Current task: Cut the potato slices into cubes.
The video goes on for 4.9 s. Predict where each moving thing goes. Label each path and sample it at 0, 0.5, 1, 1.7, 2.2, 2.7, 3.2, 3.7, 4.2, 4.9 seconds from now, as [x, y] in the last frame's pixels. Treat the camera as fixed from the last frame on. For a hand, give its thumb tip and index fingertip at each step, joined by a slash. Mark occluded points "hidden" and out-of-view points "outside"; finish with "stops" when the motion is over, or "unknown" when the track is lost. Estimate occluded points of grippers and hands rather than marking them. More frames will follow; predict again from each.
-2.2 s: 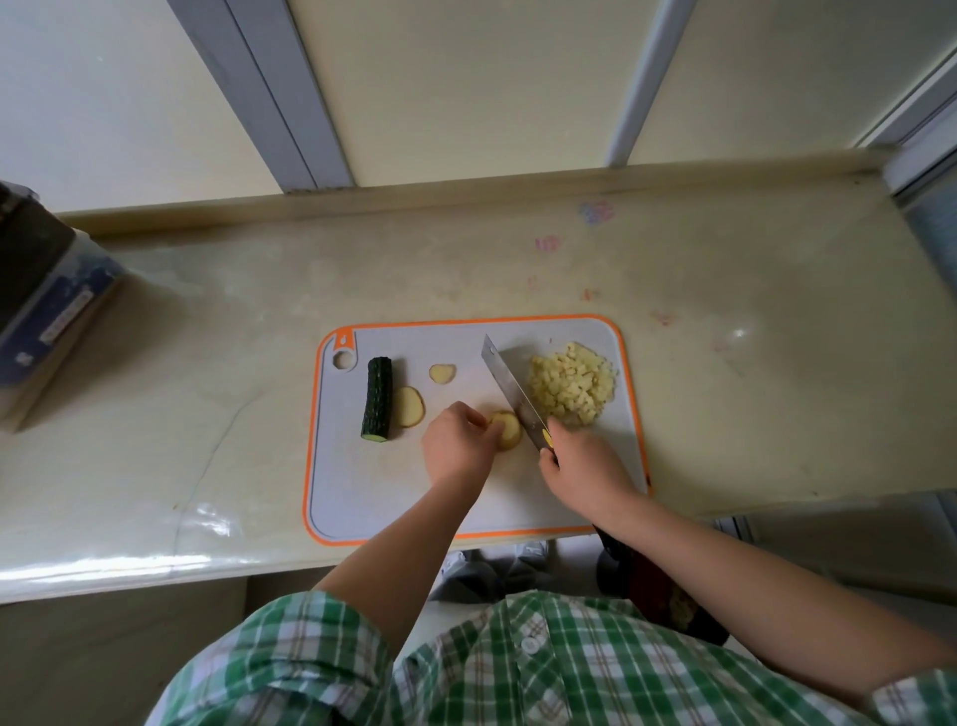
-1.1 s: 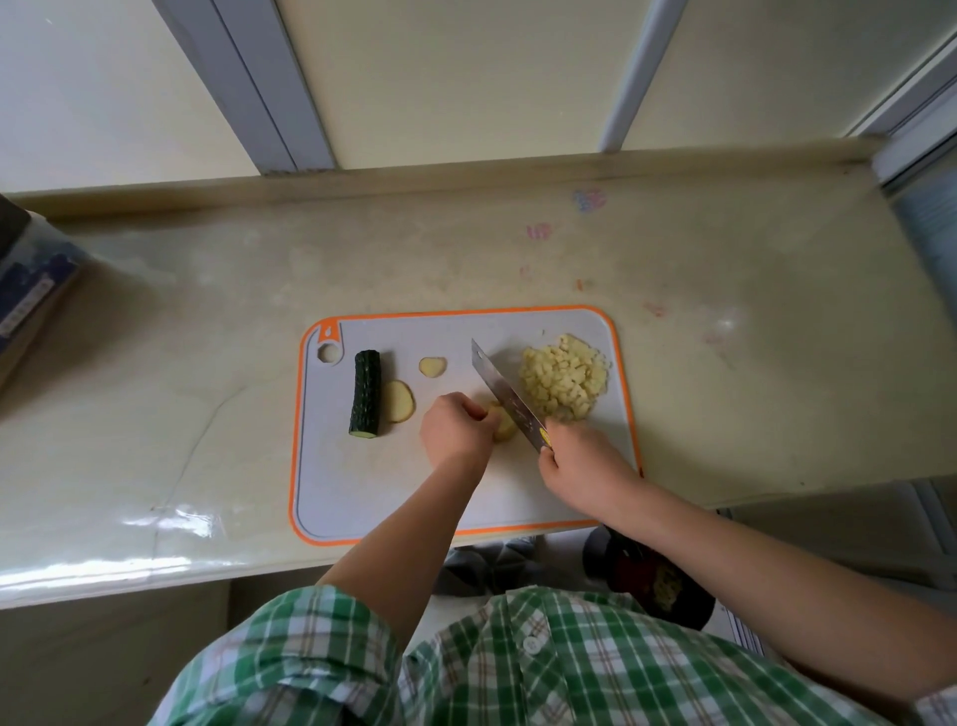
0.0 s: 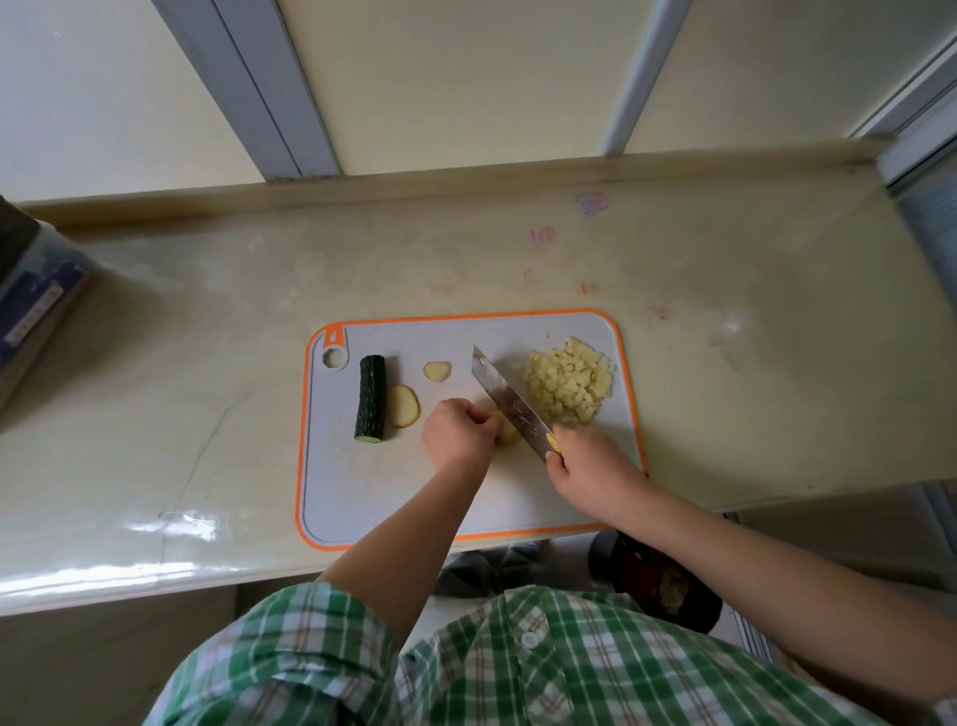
cleaver with black handle: [522, 415] [515, 403] [523, 417] [519, 407] [525, 428] [511, 421] [577, 379] [560, 392] [526, 406] [522, 405]
left hand: [495, 418]/[492, 425] [497, 419]/[493, 426] [491, 422]/[494, 430] [494, 416]/[492, 428] [487, 423]/[492, 433] [489, 420]/[493, 431] [493, 430]/[518, 386] [497, 418]/[493, 400] [480, 433]/[470, 407] [495, 417]/[494, 418]
right hand: [548, 447]/[555, 452] [537, 440]/[542, 444] [548, 449]/[556, 454] [542, 443]/[549, 447] [550, 459]/[561, 466] [536, 456]/[544, 465] [580, 410]/[593, 426] [573, 421]/[593, 436] [548, 440]/[557, 449] [541, 439]/[551, 445]

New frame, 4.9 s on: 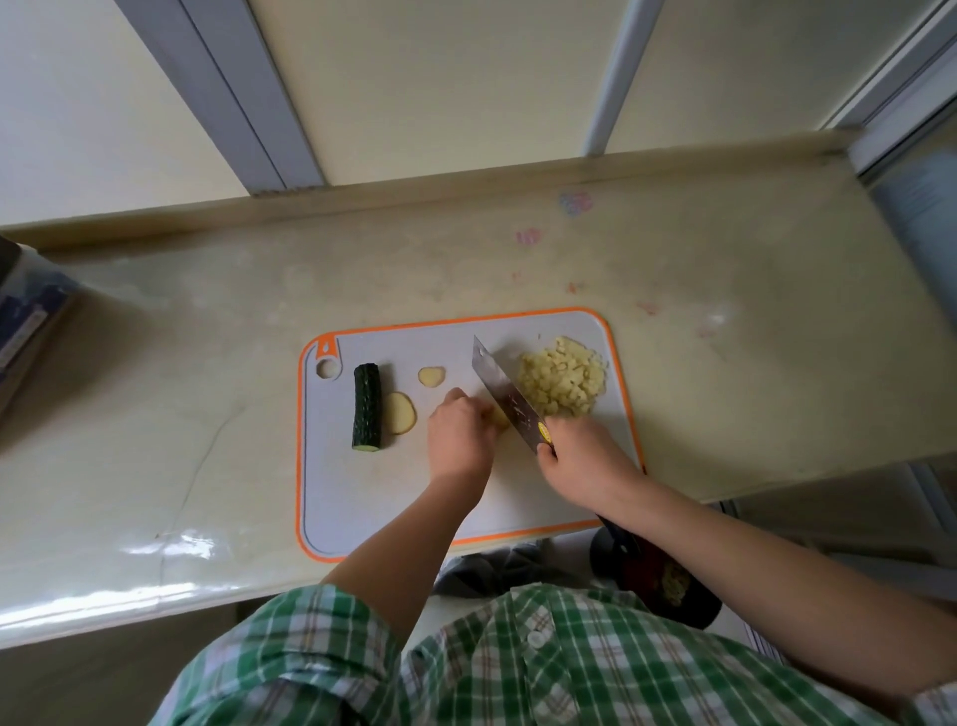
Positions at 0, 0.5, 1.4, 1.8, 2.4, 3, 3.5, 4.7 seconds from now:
right hand: [538, 438]/[548, 444] [534, 446]/[543, 455] [532, 447]/[545, 462] [524, 430]/[540, 445] [529, 450]/[546, 464] [528, 431]/[549, 448] [523, 453]/[540, 471] [521, 447]/[539, 464]

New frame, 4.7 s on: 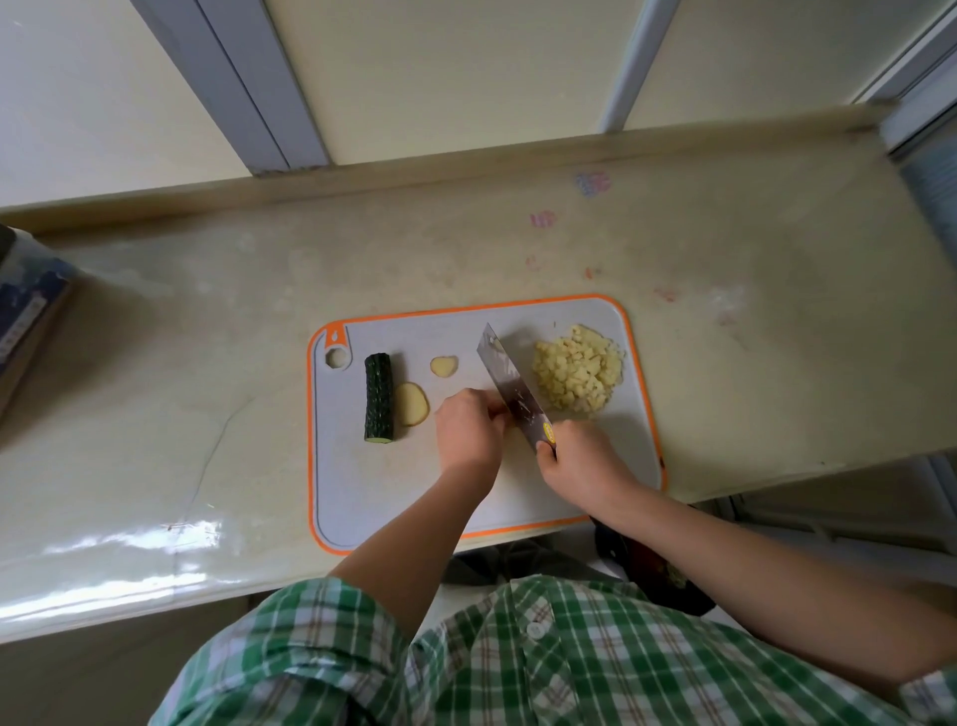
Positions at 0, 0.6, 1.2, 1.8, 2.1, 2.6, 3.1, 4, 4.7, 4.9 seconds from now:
cleaver with black handle: [522, 401] [535, 391] [569, 389] [559, 392] [533, 392] [514, 411] [456, 421] [541, 364] [535, 397] [549, 388]
round potato slice: [507, 416] [509, 409] [523, 398] [538, 387] [546, 380] [523, 390] [497, 417] [518, 427] [508, 422] [511, 420]
left hand: [498, 418]/[511, 417] [486, 408]/[494, 404] [467, 409]/[476, 402] [533, 354]/[549, 383] [502, 375]/[526, 376] [482, 376]/[499, 392] [412, 379]/[424, 401] [514, 351]/[515, 365] [490, 424]/[483, 410] [493, 419]/[491, 406]
right hand: [538, 439]/[556, 457] [553, 421]/[574, 443] [585, 416]/[600, 434] [577, 426]/[572, 408] [562, 422]/[555, 394] [523, 400]/[544, 393] [501, 428]/[514, 426] [567, 405]/[568, 403] [569, 428]/[569, 427] [579, 424]/[577, 414]

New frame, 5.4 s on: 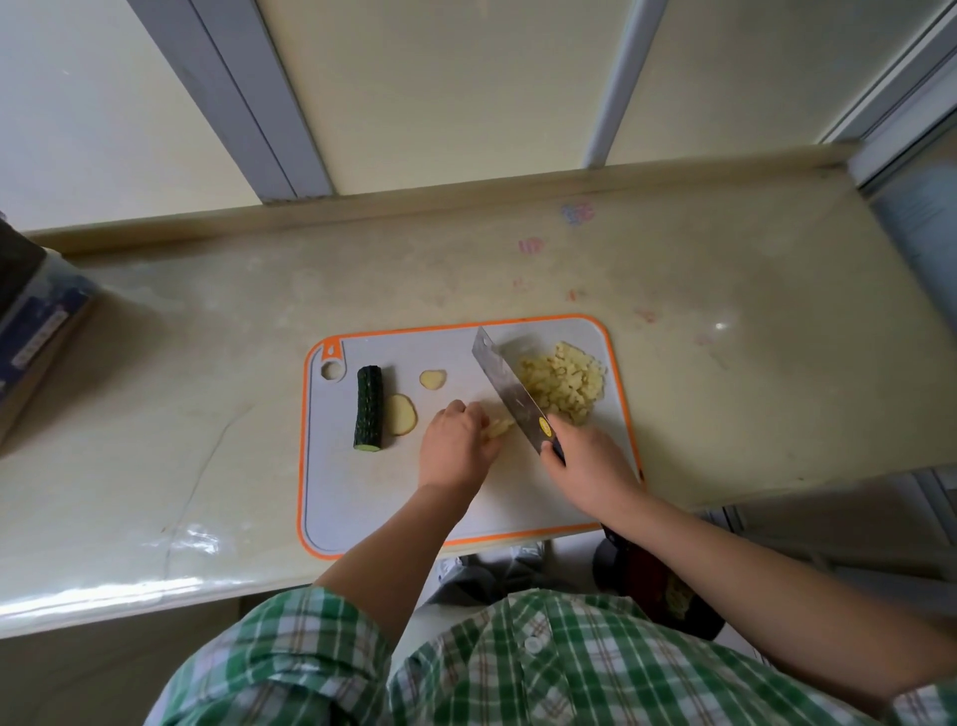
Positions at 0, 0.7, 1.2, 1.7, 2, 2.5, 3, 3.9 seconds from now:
cleaver with black handle: [522, 404] [514, 402] [514, 414] [514, 404] [515, 416] [507, 406] [507, 418] [511, 428]
left hand: [498, 431]/[483, 423] [493, 433]/[490, 419] [493, 431]/[490, 425] [496, 434]/[487, 418] [495, 429]/[493, 419] [497, 427]/[496, 412] [487, 426]/[483, 429] [452, 420]/[455, 414]
right hand: [546, 439]/[554, 443] [538, 440]/[542, 442] [539, 451]/[544, 452] [537, 441]/[542, 445] [540, 451]/[548, 453] [530, 447]/[532, 446] [533, 456]/[541, 458] [536, 464]/[550, 471]

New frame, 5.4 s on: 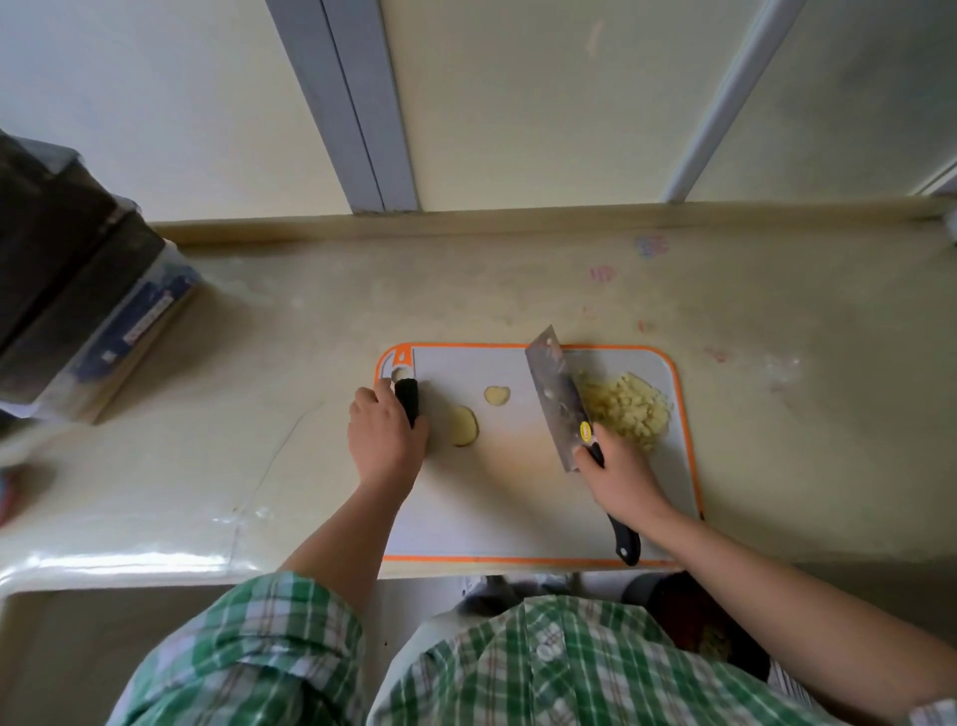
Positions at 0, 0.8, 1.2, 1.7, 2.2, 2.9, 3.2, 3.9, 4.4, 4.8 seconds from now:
cleaver with black handle: [565, 419] [577, 422] [583, 424] [588, 435] [574, 445] [572, 442] [570, 451] [570, 453] [570, 446] [559, 447]
large oval potato slice: [461, 425] [467, 430] [467, 422] [546, 442] [555, 457] stops
left hand: [412, 416]/[388, 388] [474, 440]/[462, 397] [475, 423]/[466, 401] [542, 423]/[538, 427] [543, 449]/[533, 466] [545, 451]/[535, 462] [545, 451]/[532, 462] [536, 455]/[537, 465] stops
right hand: [578, 445]/[593, 461] [591, 451]/[608, 467] [599, 453]/[618, 470] [606, 470]/[629, 485] [599, 482]/[608, 485] [601, 484]/[610, 492] [595, 492]/[605, 500] [596, 494]/[607, 503] [596, 490]/[607, 499] [582, 491]/[593, 498]

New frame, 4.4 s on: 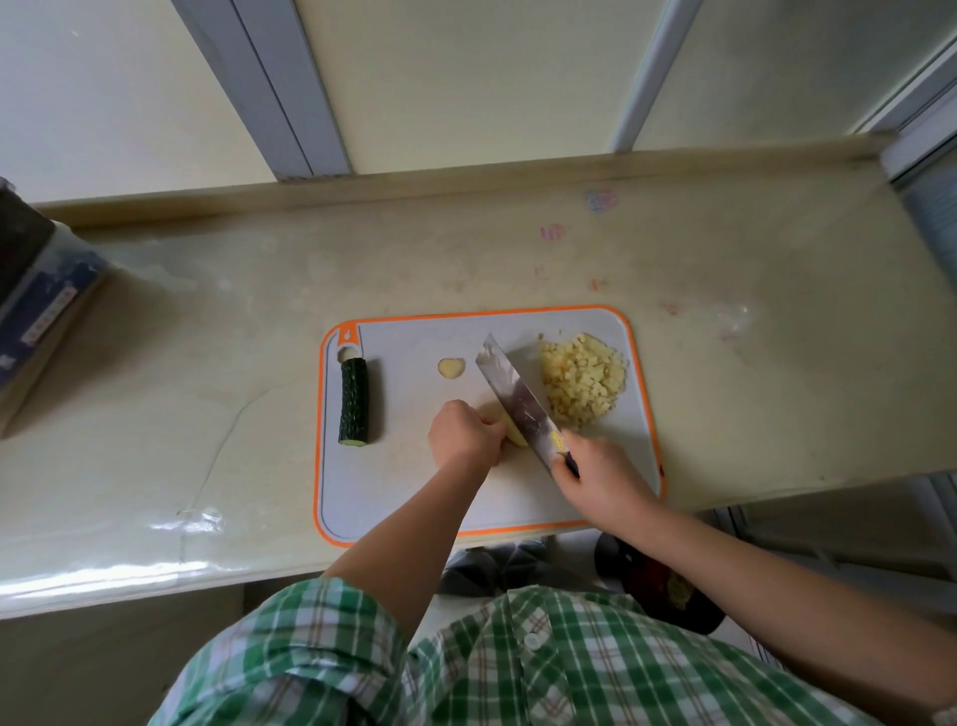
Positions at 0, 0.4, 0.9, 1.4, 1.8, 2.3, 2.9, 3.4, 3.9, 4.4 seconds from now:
cleaver with black handle: [528, 413] [517, 416] [523, 426] [517, 419] [576, 375] [564, 381] [507, 400] [483, 447] [561, 367] [571, 382]
large oval potato slice: [511, 428] [508, 431] [507, 433] [507, 434] [533, 427] [535, 422] [518, 436] [518, 436] [518, 436] [537, 412]
left hand: [494, 427]/[497, 441] [493, 428]/[498, 438] [493, 429]/[502, 443] [491, 430]/[498, 442] [504, 433]/[533, 394] [506, 418]/[509, 403] [490, 365]/[496, 390] [435, 404]/[453, 419] [477, 411]/[483, 389] [510, 394]/[497, 388]
right hand: [556, 455]/[567, 463] [543, 457]/[554, 463] [555, 463]/[566, 472] [544, 458]/[556, 466] [588, 411]/[606, 428] [581, 414]/[608, 430] [542, 445]/[526, 410] [500, 448]/[490, 397] [580, 423]/[583, 424] [596, 434]/[593, 431]

